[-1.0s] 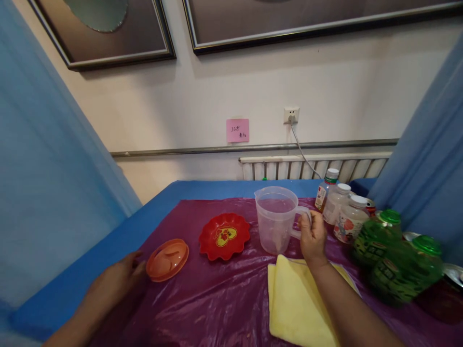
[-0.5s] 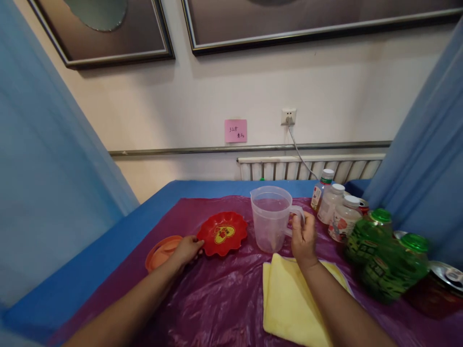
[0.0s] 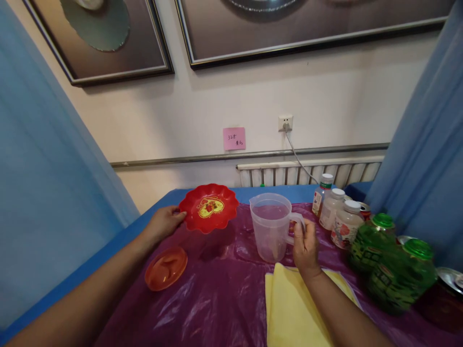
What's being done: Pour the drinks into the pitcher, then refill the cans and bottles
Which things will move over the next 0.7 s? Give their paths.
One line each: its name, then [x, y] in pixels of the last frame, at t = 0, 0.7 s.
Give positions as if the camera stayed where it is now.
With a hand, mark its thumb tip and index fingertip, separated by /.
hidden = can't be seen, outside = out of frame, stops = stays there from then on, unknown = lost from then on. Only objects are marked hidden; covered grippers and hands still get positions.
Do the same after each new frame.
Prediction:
red scalloped plate: [209, 208] [252, 176]
left hand: [189, 214]/[186, 218] [232, 169]/[234, 168]

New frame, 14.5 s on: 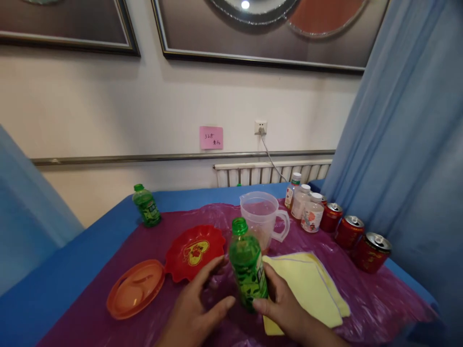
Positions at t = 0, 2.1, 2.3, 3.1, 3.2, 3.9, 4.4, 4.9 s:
green tea bottle: [248, 265] [130, 218] stops
clear bottle with red fruit label: [313, 213] [312, 208] [312, 208] [287, 257] [284, 265] [286, 269] [291, 268] [292, 267]
white bottle cap: [316, 197] [315, 194] [315, 193] [283, 227] [276, 237] [273, 253] [288, 248] [289, 246]
right hand: [253, 309]/[247, 263] [305, 218]/[320, 214] [302, 217]/[315, 212] [287, 290]/[274, 253] [284, 302]/[266, 261] [275, 321]/[260, 269] stops

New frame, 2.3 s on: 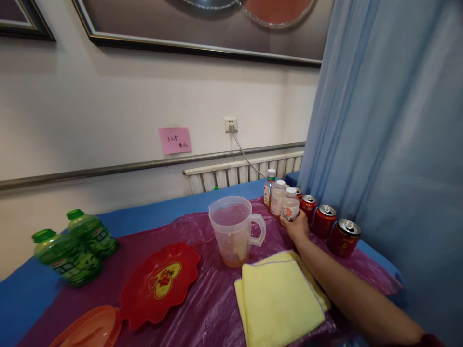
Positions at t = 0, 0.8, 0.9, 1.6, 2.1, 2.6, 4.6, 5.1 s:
clear bottle with red fruit label: [290, 206] [258, 287] [253, 303] [254, 312] [258, 312] [260, 309] [229, 220] [231, 219]
white bottle cap: [292, 191] [252, 249] [243, 266] [235, 296] [244, 300] [247, 297] hidden hidden
right hand: [282, 217]/[294, 210] [265, 320]/[252, 271] [262, 339]/[243, 284] outside/[238, 292] outside/[239, 292] outside/[239, 292] [238, 219]/[227, 217] [234, 214]/[230, 214]

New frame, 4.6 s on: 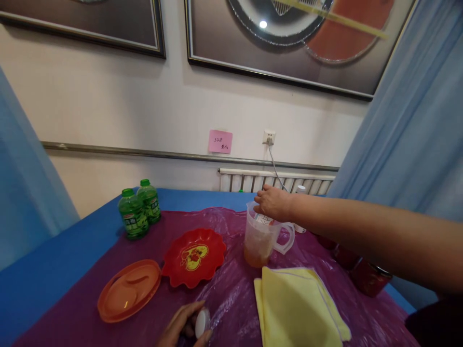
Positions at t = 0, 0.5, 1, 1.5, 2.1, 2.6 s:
clear bottle with red fruit label: [265, 215] [267, 214] [272, 205] [295, 207] [247, 275] [250, 272]
white bottle cap: hidden hidden hidden [207, 294] [235, 263] [238, 263]
right hand: [271, 217]/[261, 213] [269, 211]/[265, 211] [281, 202]/[271, 196] [288, 232]/[290, 210] [241, 300]/[247, 263] [246, 294]/[254, 261]

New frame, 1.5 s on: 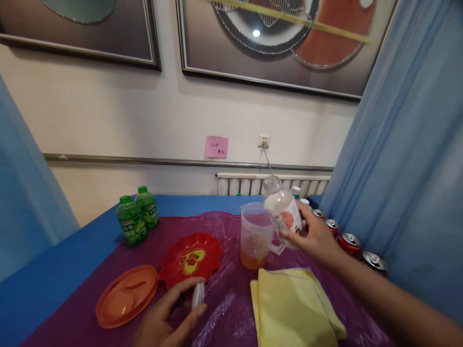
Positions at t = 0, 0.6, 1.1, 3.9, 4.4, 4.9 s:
clear bottle with red fruit label: [282, 208] [234, 278] [235, 278] [122, 238] stops
clear bottle with pale label: [305, 208] [305, 208] [305, 208] [301, 214] [296, 287] [303, 313]
white bottle cap: [198, 295] [217, 267] [216, 271] [114, 218] stops
white bottle cap: [305, 202] [305, 202] [305, 202] [307, 203] [293, 255] [293, 292]
left hand: [201, 299]/[199, 277] [225, 273]/[226, 253] [232, 272]/[227, 257] unknown
right hand: [278, 233]/[281, 211] [236, 302]/[241, 265] [241, 296]/[248, 263] [294, 218]/[302, 219] [297, 331]/[279, 286] outside/[263, 319]

